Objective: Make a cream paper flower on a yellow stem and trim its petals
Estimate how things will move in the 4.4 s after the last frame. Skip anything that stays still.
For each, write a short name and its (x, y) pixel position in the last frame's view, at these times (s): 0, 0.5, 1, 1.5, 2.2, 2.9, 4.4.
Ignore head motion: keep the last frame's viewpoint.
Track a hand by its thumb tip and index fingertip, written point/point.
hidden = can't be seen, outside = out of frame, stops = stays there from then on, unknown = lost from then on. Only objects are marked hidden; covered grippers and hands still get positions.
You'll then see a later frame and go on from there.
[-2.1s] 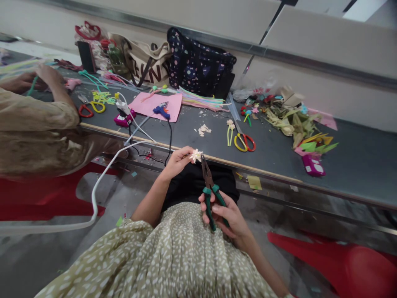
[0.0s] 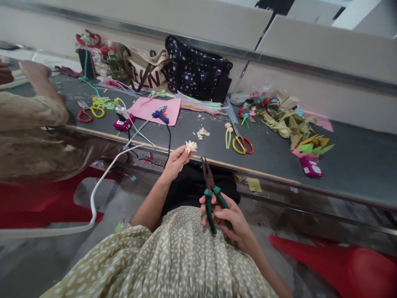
cream paper flower on yellow stem: (190, 147) (191, 150) (193, 155) (194, 155) (196, 157) stops
left hand: (190, 150)/(195, 152) (189, 151)/(193, 154) (192, 156)/(194, 161) (193, 158)/(195, 163) (195, 159)/(196, 164) stops

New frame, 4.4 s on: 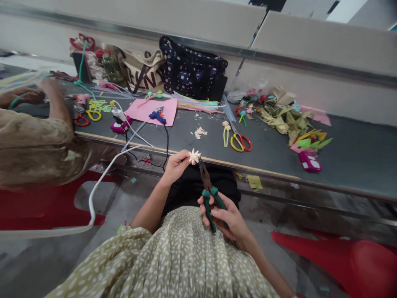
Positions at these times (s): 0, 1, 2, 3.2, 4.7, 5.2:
right hand: (211, 212)/(212, 205) (210, 212)/(210, 204) (215, 218)/(213, 208) (210, 214)/(212, 206) (214, 217)/(214, 208) (214, 219)/(214, 210)

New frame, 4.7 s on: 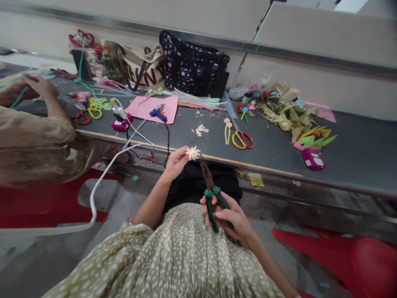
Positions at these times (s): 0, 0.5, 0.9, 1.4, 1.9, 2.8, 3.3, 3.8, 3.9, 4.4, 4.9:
right hand: (215, 214)/(215, 205) (215, 217)/(215, 207) (213, 211)/(214, 206) (210, 207)/(211, 204) (211, 212)/(212, 205) (211, 208)/(213, 205) (213, 212)/(214, 205) (212, 212)/(213, 205) (212, 212)/(214, 205) (214, 215)/(214, 207) (212, 211)/(213, 206)

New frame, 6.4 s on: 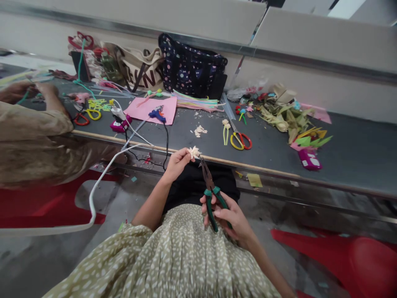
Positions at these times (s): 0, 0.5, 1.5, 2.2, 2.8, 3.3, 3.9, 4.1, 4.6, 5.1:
cream paper flower on yellow stem: (195, 153) (195, 159) (195, 162) (194, 160) (193, 162) (193, 163) (194, 162) (194, 162) stops
left hand: (192, 154)/(192, 160) (194, 158)/(195, 162) (194, 160)/(196, 165) (194, 159)/(195, 161) (193, 162)/(195, 165) (192, 164)/(195, 165) (194, 163)/(196, 164) (194, 163)/(196, 163) (194, 157)/(193, 160) (194, 157)/(194, 161)

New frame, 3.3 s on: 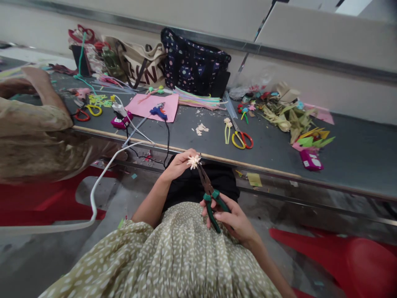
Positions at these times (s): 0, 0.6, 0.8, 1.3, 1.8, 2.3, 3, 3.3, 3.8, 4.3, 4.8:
right hand: (215, 216)/(214, 209) (211, 208)/(212, 207) (210, 206)/(210, 206) (218, 213)/(216, 204) (218, 216)/(215, 205) (218, 216)/(215, 207) (214, 210)/(215, 205) (213, 207)/(213, 204) (215, 214)/(214, 206) (212, 207)/(212, 202) (215, 216)/(214, 206)

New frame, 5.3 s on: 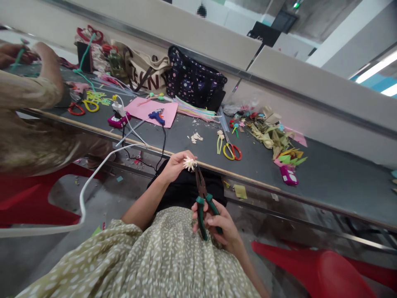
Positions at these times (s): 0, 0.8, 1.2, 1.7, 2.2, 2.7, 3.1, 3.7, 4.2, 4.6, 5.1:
right hand: (207, 223)/(205, 211) (207, 222)/(206, 212) (203, 216)/(205, 211) (201, 216)/(203, 209) (202, 210)/(202, 209) (202, 211)/(201, 207) (204, 219)/(204, 210) (203, 220)/(202, 211) (202, 214)/(204, 210) stops

